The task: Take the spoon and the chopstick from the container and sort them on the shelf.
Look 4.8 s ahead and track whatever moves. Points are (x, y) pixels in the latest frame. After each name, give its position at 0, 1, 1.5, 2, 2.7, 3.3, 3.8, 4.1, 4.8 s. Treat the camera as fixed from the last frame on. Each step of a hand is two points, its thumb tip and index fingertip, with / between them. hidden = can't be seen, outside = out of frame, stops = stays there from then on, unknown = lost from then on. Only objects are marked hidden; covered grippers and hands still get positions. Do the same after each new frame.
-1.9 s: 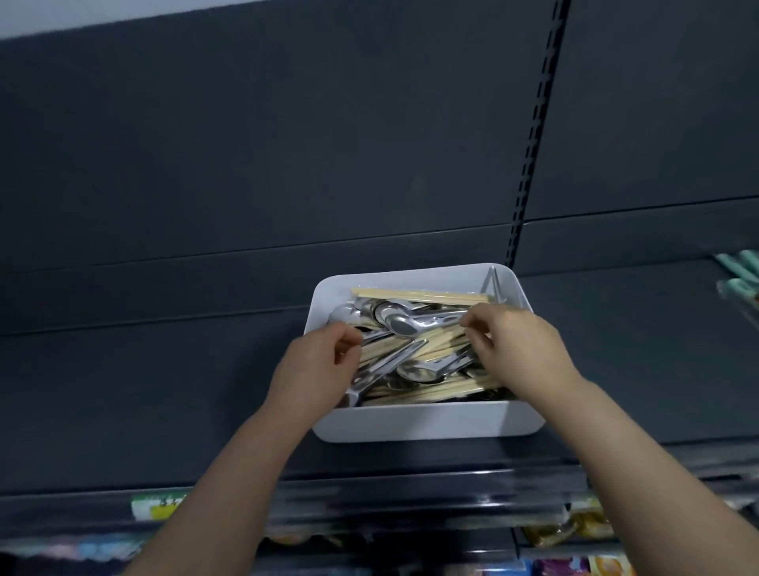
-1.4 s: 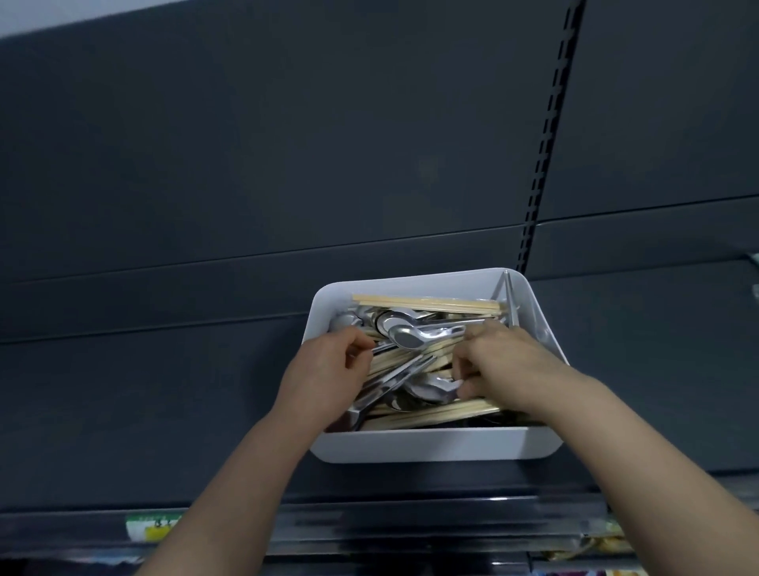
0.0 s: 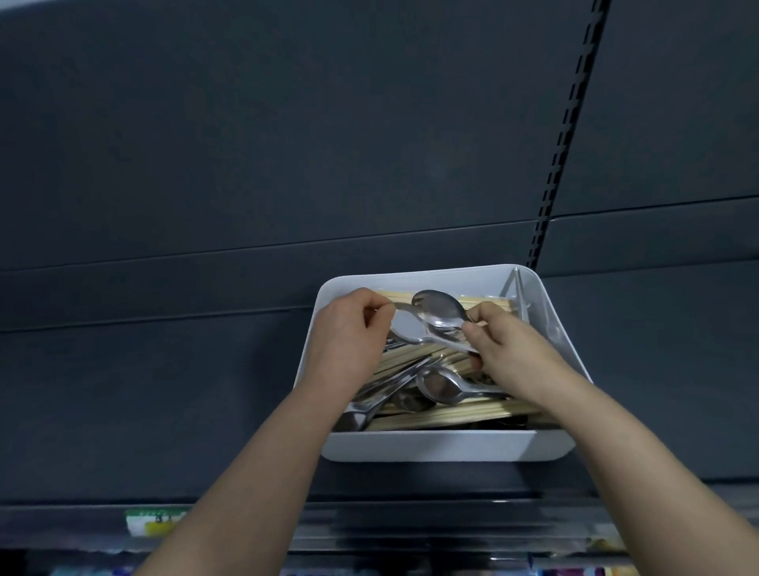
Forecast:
bunch of steel spoons: (446, 315) (451, 282) (445, 274) (134, 365) outside outside outside outside hidden
steel spoon: (397, 314) (389, 315) (378, 287) (100, 386) outside outside outside outside hidden
left hand: (386, 304)/(393, 308) (354, 280)/(354, 279) (324, 304)/(334, 316) (43, 436)/(68, 412) outside outside outside outside (208, 426)/(230, 418)
right hand: (463, 319)/(463, 327) (470, 303)/(461, 295) (464, 297)/(455, 285) (170, 370)/(165, 358) outside outside outside outside/(1, 413) (308, 467)/(314, 432)

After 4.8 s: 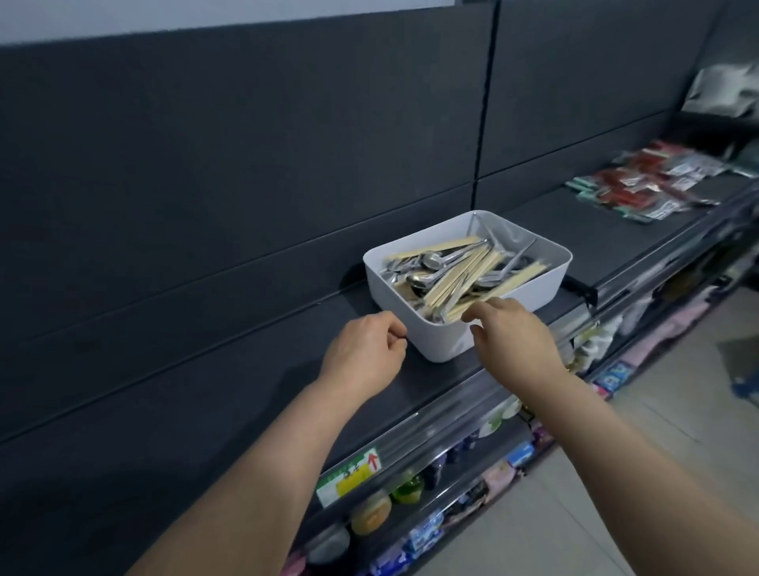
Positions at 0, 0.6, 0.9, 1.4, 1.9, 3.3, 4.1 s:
bunch of wrapped chopsticks: hidden (469, 255) (466, 244) (442, 221) (392, 191) (249, 397) (249, 397)
wrapped chopstick pair: hidden hidden hidden (463, 267) (442, 212) (300, 375) (300, 375)
left hand: (401, 334)/(406, 328) (451, 274)/(443, 273) (440, 261)/(440, 269) (418, 253)/(422, 257) (393, 235)/(397, 233) (360, 297)/(364, 291) (430, 257)/(431, 256)
right hand: (480, 321)/(464, 310) (517, 262)/(505, 265) (501, 252)/(491, 254) (489, 246)/(478, 245) (489, 216)/(481, 222) (421, 295)/(410, 291) (493, 261)/(492, 259)

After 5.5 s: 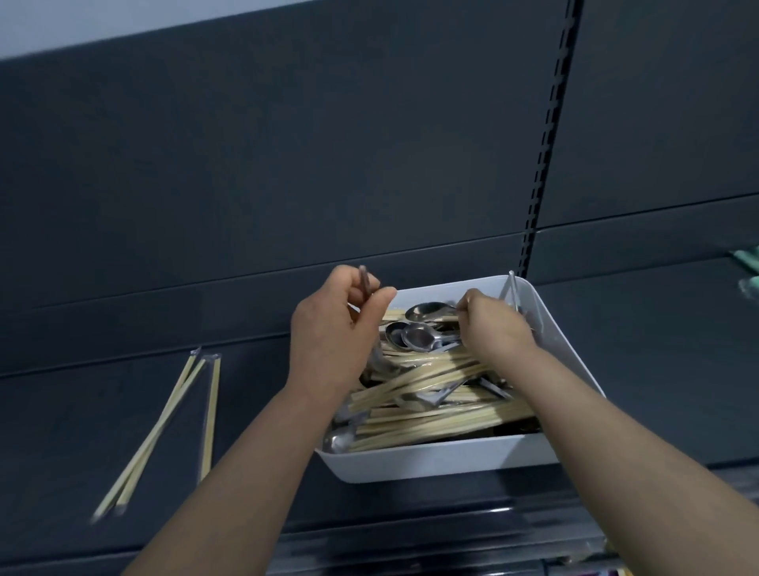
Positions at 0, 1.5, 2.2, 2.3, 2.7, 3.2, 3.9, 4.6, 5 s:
steel spoon: (368, 297) outside outside outside outside outside stops
bunch of steel spoons: (436, 314) outside outside outside outside outside stops
bunch of wrapped chopsticks: hidden hidden hidden hidden hidden hidden hidden (460, 363) (431, 286)
left hand: (387, 284)/(378, 292) outside outside outside outside outside (200, 469)/(224, 465) (429, 376)/(427, 365) (391, 320)/(393, 330)
right hand: (469, 306)/(464, 303) (18, 483)/outside outside outside outside outside (268, 491)/(274, 467) (511, 401)/(490, 389) (478, 372)/(459, 356)

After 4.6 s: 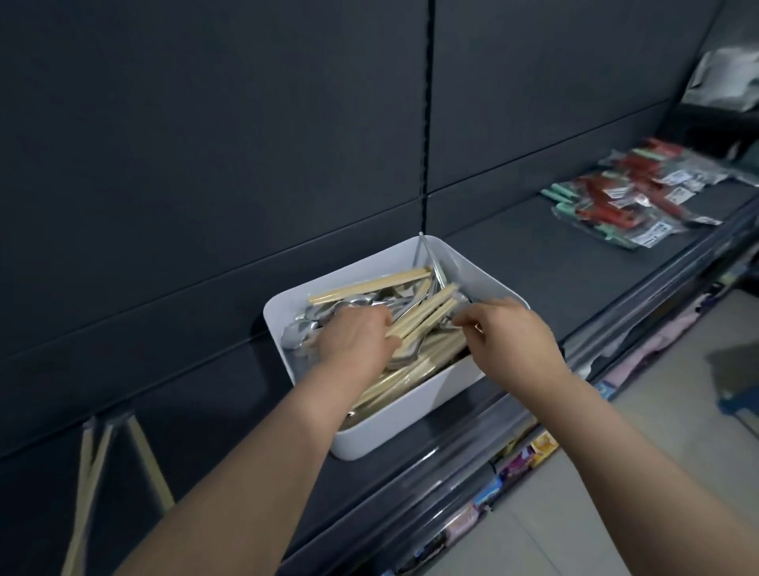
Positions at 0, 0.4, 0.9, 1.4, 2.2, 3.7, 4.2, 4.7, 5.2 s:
bunch of wrapped chopsticks: (417, 312) (374, 254) (402, 300) (157, 269) (145, 522) stops
wrapped chopstick pair: hidden (394, 340) (423, 313) (281, 335) (183, 484) stops
bunch of wrapped chopsticks: hidden hidden hidden hidden hidden (400, 288) (377, 295) (133, 427) (143, 506)
wrapped chopstick pair: hidden hidden hidden hidden hidden (407, 274) (387, 242) (192, 387) (186, 468)
left hand: (397, 333)/(390, 325) (345, 296)/(349, 306) (385, 331)/(384, 334) (156, 328)/(165, 345) (122, 448)/(141, 444) (376, 315)/(370, 318) (343, 327)/(344, 334) (131, 484)/(132, 490) (150, 448)/(163, 442)
right hand: (473, 321)/(452, 321) (432, 316)/(410, 310) (456, 275)/(440, 274) (359, 311)/(329, 308) (201, 419)/(193, 419) (467, 288)/(450, 278) (437, 275)/(421, 251) (241, 410)/(210, 390) (212, 409)/(192, 392)

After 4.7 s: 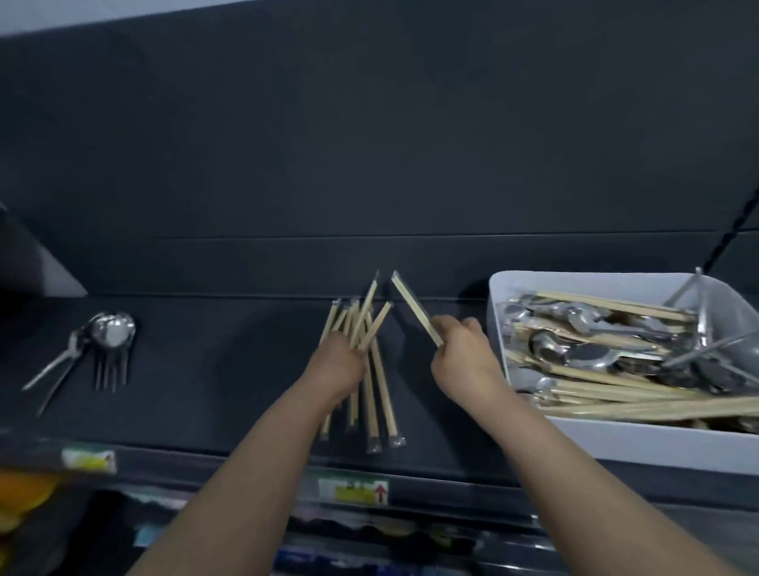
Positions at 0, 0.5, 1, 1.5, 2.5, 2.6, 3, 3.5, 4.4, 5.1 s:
bunch of wrapped chopsticks: (368, 318) (352, 373) stops
wrapped chopstick pair: (417, 311) (382, 362) stops
bunch of steel spoons: hidden hidden hidden hidden (695, 292) (679, 291) (604, 331) (545, 271) (172, 349) (167, 326)
steel spoon: hidden hidden hidden hidden (688, 338) (662, 331) (617, 310) (502, 270) (62, 393) (89, 325)
left hand: (357, 354)/(356, 358) (380, 337)/(388, 338) (584, 338)/(598, 343) (611, 330)/(620, 338) (667, 323)/(660, 321) (655, 287)/(650, 290) (608, 264)/(600, 270) (486, 250)/(497, 249) (62, 396)/(72, 385) (108, 368)/(114, 372)
right hand: (450, 347)/(431, 320) (433, 333)/(421, 314) (697, 361)/(669, 342) outside/(724, 339) (751, 338)/(741, 321) (730, 329)/(723, 316) (652, 364)/(660, 341) (586, 311)/(587, 314) (189, 380)/(173, 367) (151, 350)/(156, 349)

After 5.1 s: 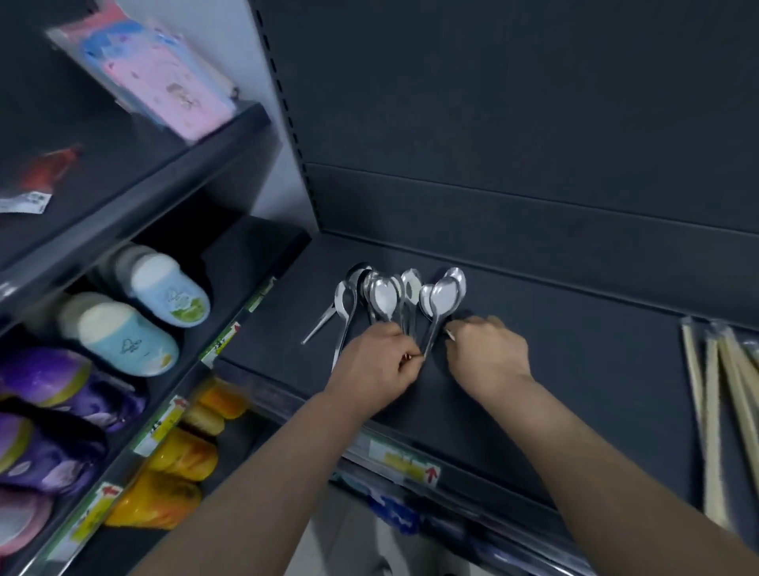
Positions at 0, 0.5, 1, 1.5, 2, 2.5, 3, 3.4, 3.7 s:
steel spoon: (410, 297) (417, 312) hidden hidden hidden hidden hidden hidden hidden
left hand: (420, 352)/(417, 355) (609, 403)/(613, 402) outside outside outside outside outside outside outside
right hand: (457, 337)/(451, 332) (681, 466)/(658, 443) outside outside outside outside outside outside outside

